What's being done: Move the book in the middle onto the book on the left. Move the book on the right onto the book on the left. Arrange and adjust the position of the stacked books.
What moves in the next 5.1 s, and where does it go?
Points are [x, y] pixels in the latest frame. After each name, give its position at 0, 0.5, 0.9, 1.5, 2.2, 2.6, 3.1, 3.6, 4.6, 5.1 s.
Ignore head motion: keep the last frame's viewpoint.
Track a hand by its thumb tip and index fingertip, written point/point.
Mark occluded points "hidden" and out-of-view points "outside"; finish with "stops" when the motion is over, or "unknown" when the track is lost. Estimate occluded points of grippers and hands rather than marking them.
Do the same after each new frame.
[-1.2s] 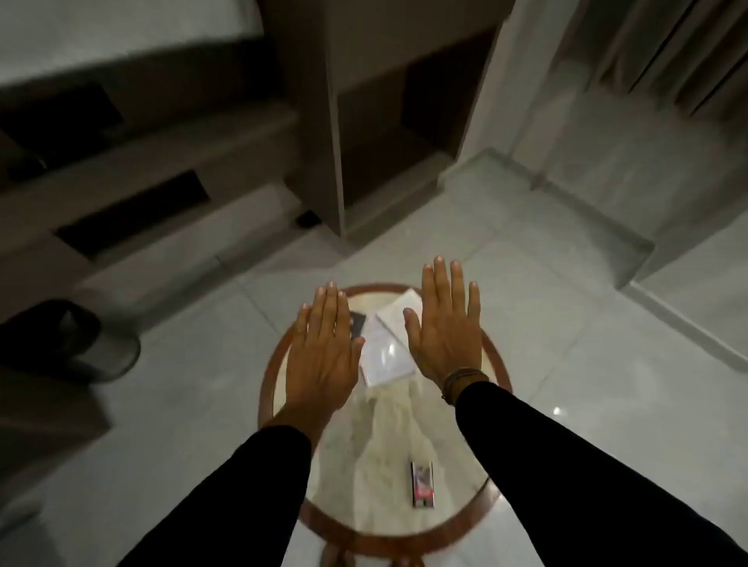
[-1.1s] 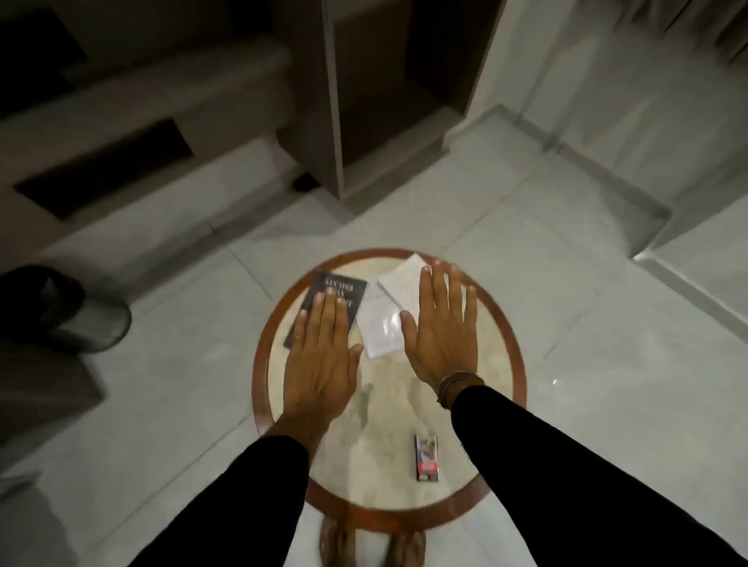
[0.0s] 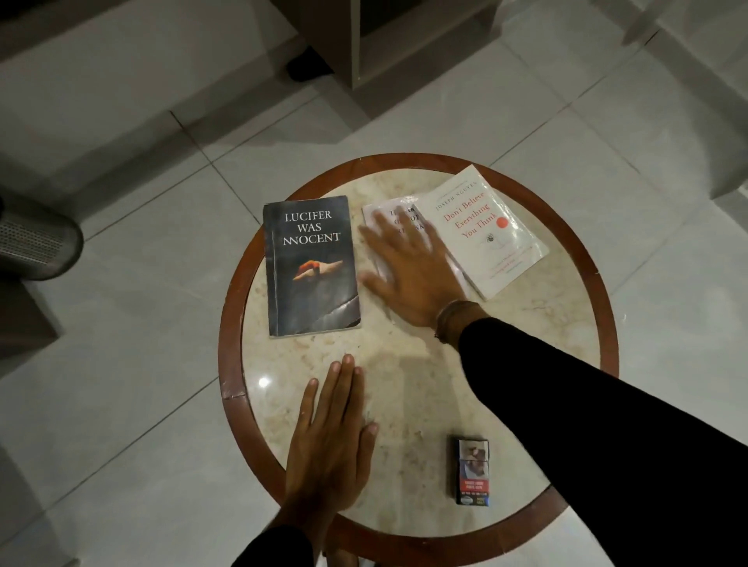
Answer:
black book 'Lucifer Was Innocent': [311, 265] [311, 265] [311, 265] [311, 265] [311, 265] [311, 265] [311, 265] hidden hidden [325, 226]
pale pink book 'The Art of Not Overthinking': [411, 251] [411, 251] [416, 257] [390, 237] [309, 264] [309, 264] [309, 264] hidden hidden [315, 244]
white book 'Don't Believe Everything You Think': [480, 230] [521, 234] [523, 237] [523, 237] [523, 237] [518, 242] [483, 258] [310, 243] [309, 263] [322, 262]
left hand: [370, 420]/[354, 368] [371, 419]/[355, 368] [371, 420]/[354, 369] [371, 420]/[357, 369] [369, 421]/[355, 370] [365, 423]/[348, 371] [369, 420]/[353, 370] [372, 419]/[358, 368] [295, 276]/[270, 266] [283, 264]/[267, 241]
right hand: [361, 271]/[366, 226] [495, 257]/[512, 233] [401, 282]/[463, 272] [408, 266]/[412, 257] [411, 252]/[440, 247] [514, 265]/[566, 256] [509, 274]/[506, 268] [347, 266]/[348, 249] [324, 259]/[344, 238] [348, 265]/[347, 236]

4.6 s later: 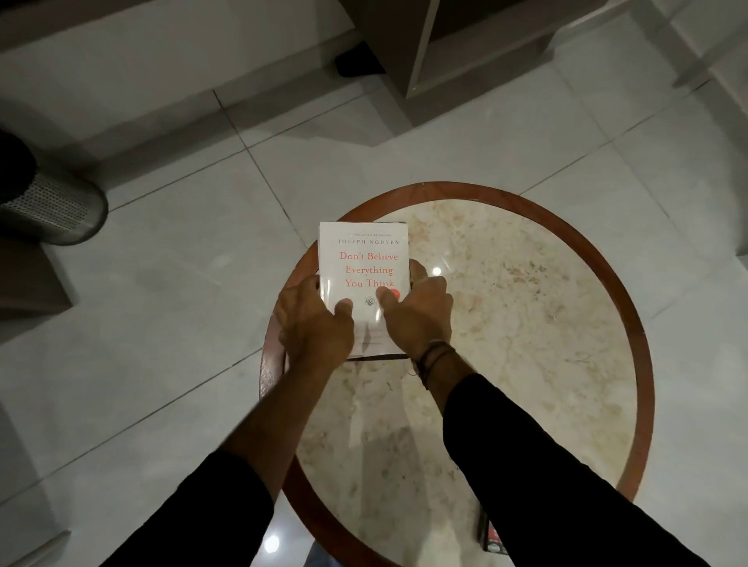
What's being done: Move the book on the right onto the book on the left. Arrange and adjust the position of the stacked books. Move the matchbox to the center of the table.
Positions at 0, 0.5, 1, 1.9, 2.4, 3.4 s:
black book 'Lucifer Was Innocent': hidden [394, 258] [387, 236] [575, 341] stops
pale pink book 'The Art of Not Overthinking': hidden [382, 275] [385, 249] hidden hidden hidden
white book 'Don't Believe Everything You Think': [365, 288] [389, 297] [388, 289] [579, 349] stops
small printed matchbox with red label: [493, 532] [493, 532] [493, 532] [493, 532] [493, 532] [382, 322]
left hand: [347, 298]/[321, 282] [349, 293]/[331, 263] [356, 304]/[334, 262] [557, 363]/[538, 327] [388, 433]/[363, 382] [343, 433]/[326, 388]
right hand: [380, 285]/[400, 265] [412, 301]/[415, 271] [419, 305]/[424, 270] [597, 361]/[610, 355] [546, 502]/[558, 486] [368, 334]/[395, 308]

